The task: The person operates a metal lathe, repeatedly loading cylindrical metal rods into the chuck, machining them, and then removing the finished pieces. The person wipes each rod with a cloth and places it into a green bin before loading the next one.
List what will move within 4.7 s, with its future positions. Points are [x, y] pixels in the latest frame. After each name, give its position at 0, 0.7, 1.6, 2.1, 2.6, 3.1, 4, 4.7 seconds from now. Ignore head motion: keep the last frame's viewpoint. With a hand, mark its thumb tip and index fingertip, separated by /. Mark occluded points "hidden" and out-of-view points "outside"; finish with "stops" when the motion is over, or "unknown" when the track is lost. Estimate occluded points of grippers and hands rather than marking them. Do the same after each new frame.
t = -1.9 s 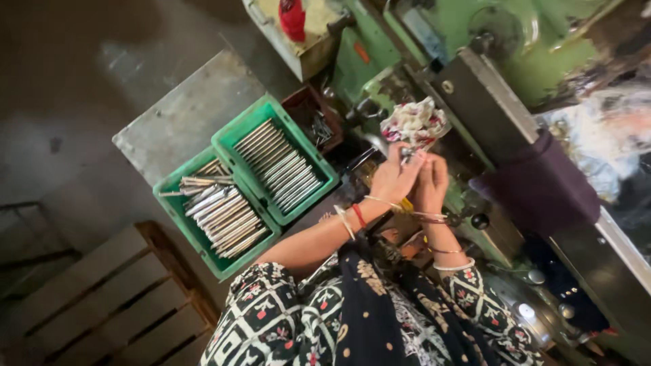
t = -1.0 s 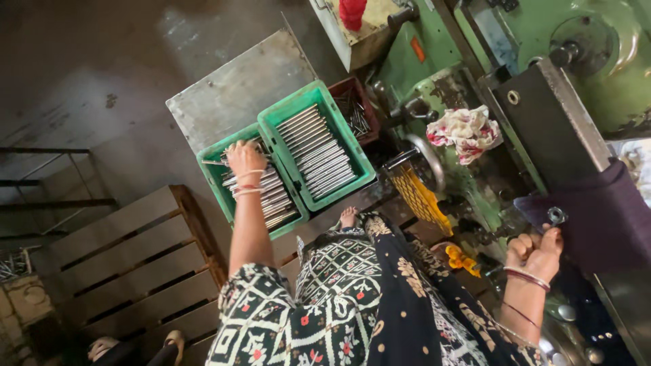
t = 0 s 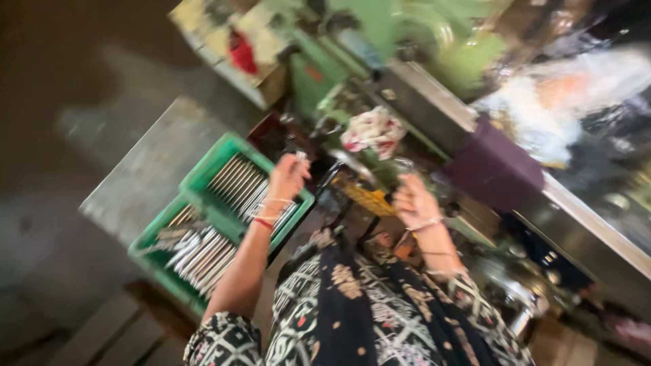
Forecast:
metal ring drive dog: [404, 167] [392, 152] [393, 189] [420, 171] [453, 150] [525, 116] [633, 63] [626, 63]
small hex key: [444, 180] [405, 157] [450, 217] [635, 261] outside outside hidden hidden
steel rod: [299, 160] [380, 161] hidden hidden [473, 138] [541, 118] [641, 88] [631, 96]
left hand: [301, 165]/[302, 162] [391, 165]/[391, 150] [417, 186]/[394, 177] [407, 136]/[388, 143] [478, 143]/[458, 146] outside outside/[637, 64] [648, 55]/[629, 63]
right hand: [409, 177]/[405, 179] [411, 160]/[400, 168] [452, 213]/[442, 222] [625, 255]/[611, 255] outside outside outside outside

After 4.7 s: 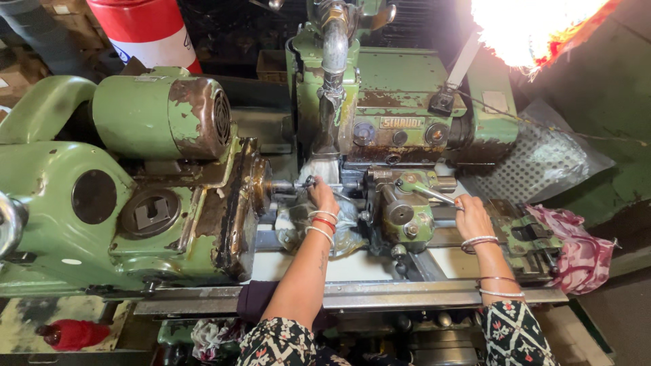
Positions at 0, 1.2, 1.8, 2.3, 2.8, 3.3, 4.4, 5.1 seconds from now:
metal ring drive dog: [310, 182] [309, 179] [299, 183] [299, 185] [297, 186] [297, 187] hidden hidden
metal ring drive dog: [296, 186] [296, 186] hidden hidden hidden hidden outside outside
steel rod: [332, 194] [331, 189] [319, 189] [321, 186] [320, 187] [323, 187] hidden hidden
steel rod: [332, 186] [332, 186] [324, 199] [326, 199] [322, 199] [342, 200] outside outside
left hand: [315, 172]/[316, 177] [316, 171]/[321, 174] [299, 172]/[307, 176] [298, 173]/[305, 173] [297, 172]/[306, 174] [347, 191]/[331, 190] outside outside
right hand: [461, 206]/[457, 202] [459, 203]/[456, 202] [461, 198]/[458, 198] [461, 199]/[456, 201] [462, 208]/[459, 200] [519, 299]/[520, 294] [208, 364]/outside outside

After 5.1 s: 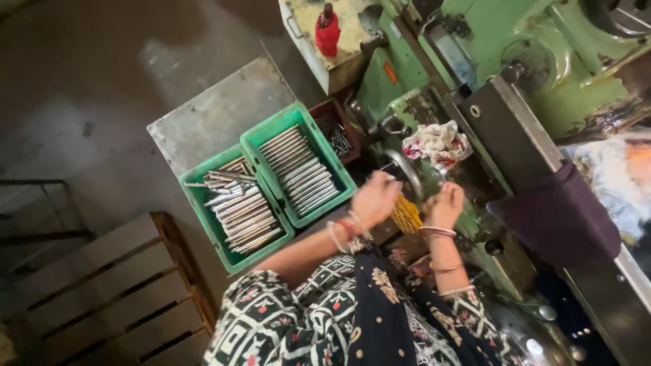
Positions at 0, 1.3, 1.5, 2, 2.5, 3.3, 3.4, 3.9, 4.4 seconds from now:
metal ring drive dog: [444, 175] [456, 186] [439, 169] [460, 173] [442, 245] [426, 171] [436, 168] [494, 178] [640, 252]
small hex key: hidden hidden hidden hidden hidden [650, 341] outside outside outside
steel rod: hidden [336, 134] [424, 170] [452, 184] [451, 215] [463, 173] [477, 170] [560, 183] outside
left hand: [391, 182]/[383, 176] [334, 141]/[338, 128] [426, 175]/[436, 154] [463, 178]/[465, 168] [484, 260]/[473, 251] [472, 179]/[448, 177] [486, 177]/[462, 175] [573, 189]/[545, 188] outside
right hand: [447, 185]/[446, 186] [457, 196]/[456, 200] [447, 182]/[441, 184] [477, 189]/[467, 194] [451, 238]/[441, 264] [640, 335]/[627, 330] outside outside outside

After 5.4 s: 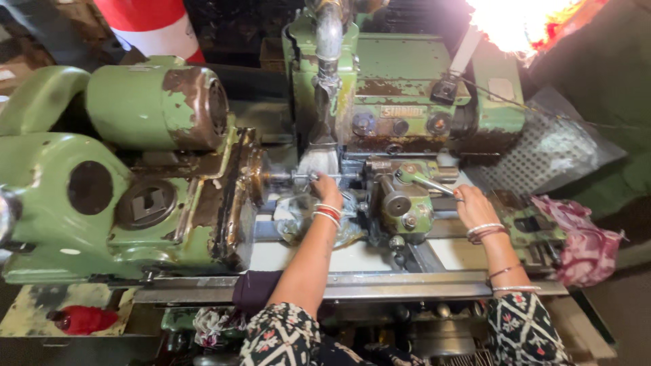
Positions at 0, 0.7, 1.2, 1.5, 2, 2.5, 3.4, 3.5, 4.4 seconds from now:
metal ring drive dog: [313, 177] [306, 171] [307, 171] [305, 171] [304, 170] [301, 172] [293, 177] stops
steel rod: [331, 176] [331, 176] [331, 176] [331, 176] [331, 176] [327, 181] [321, 190] [320, 192] [344, 215]
steel rod: [329, 186] [330, 182] [330, 182] [328, 182] [328, 181] [322, 180] [318, 178] stops
left hand: [315, 165]/[316, 174] [307, 164]/[308, 171] [307, 163]/[310, 167] [305, 163]/[306, 168] [308, 162]/[311, 165] [300, 161]/[302, 164] [296, 162]/[302, 166] [295, 164]/[302, 166] [343, 191]/[337, 192]
right hand: [460, 195]/[458, 193] [460, 196]/[457, 192] [459, 196]/[457, 192] [459, 197]/[456, 192] [461, 198]/[457, 192] [455, 198]/[455, 196] [451, 200]/[457, 202] [454, 195]/[457, 195] [554, 301]/[549, 298]

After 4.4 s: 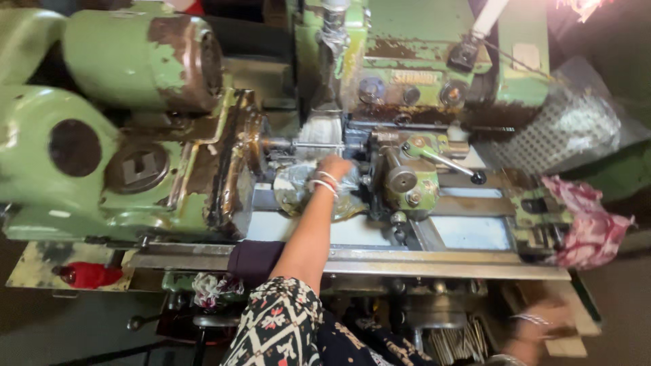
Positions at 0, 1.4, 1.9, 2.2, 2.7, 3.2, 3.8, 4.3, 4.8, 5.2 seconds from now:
flat U-shaped snap gauge: [139, 168] [143, 266] [138, 329] [150, 363] [163, 364] [139, 184] [129, 177] stops
metal ring drive dog: hidden outside [63, 347] [85, 339] [74, 360] outside [123, 364] outside outside [197, 299]
small hex key: hidden hidden hidden hidden hidden hidden [145, 348] [171, 329] [194, 313] [211, 300]
steel rod: [346, 186] outside outside outside outside outside outside outside outside outside
left hand: [347, 161]/[340, 162] outside [58, 357]/[78, 340] [78, 353]/[105, 340] [83, 364]/[102, 353] outside outside/[96, 359] outside/[149, 353] outside/[149, 355] outside
right hand: [555, 283]/[550, 280] [106, 289]/[97, 284] [126, 342]/[114, 345] outside outside [138, 221]/[107, 210] [145, 340]/[145, 348] [175, 352]/[177, 363] [195, 344]/[192, 350] [215, 302]/[216, 306]

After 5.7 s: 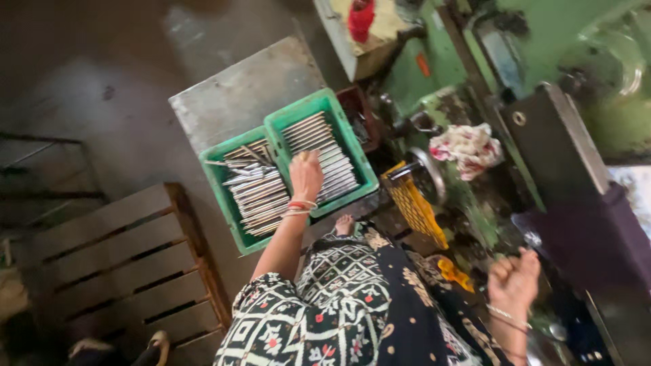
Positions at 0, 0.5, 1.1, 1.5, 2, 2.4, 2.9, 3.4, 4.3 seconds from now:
metal ring drive dog: [532, 240] [538, 233] [514, 221] [503, 209] [514, 216] [542, 257] outside outside outside
small hex key: [523, 219] [533, 245] [512, 232] [499, 224] [516, 229] [569, 270] [648, 331] hidden hidden
steel rod: hidden [248, 147] [424, 150] [460, 197] [478, 237] [536, 234] outside outside outside
left hand: [311, 160]/[313, 154] [260, 137]/[254, 143] [400, 149]/[408, 135] [479, 182]/[490, 183] [519, 225]/[527, 215] [564, 275]/[565, 257] outside outside outside
right hand: [536, 252]/[525, 252] [541, 246]/[530, 247] [516, 237]/[507, 237] [508, 226]/[497, 227] [537, 240]/[520, 238] [544, 265]/[528, 280] outside outside outside

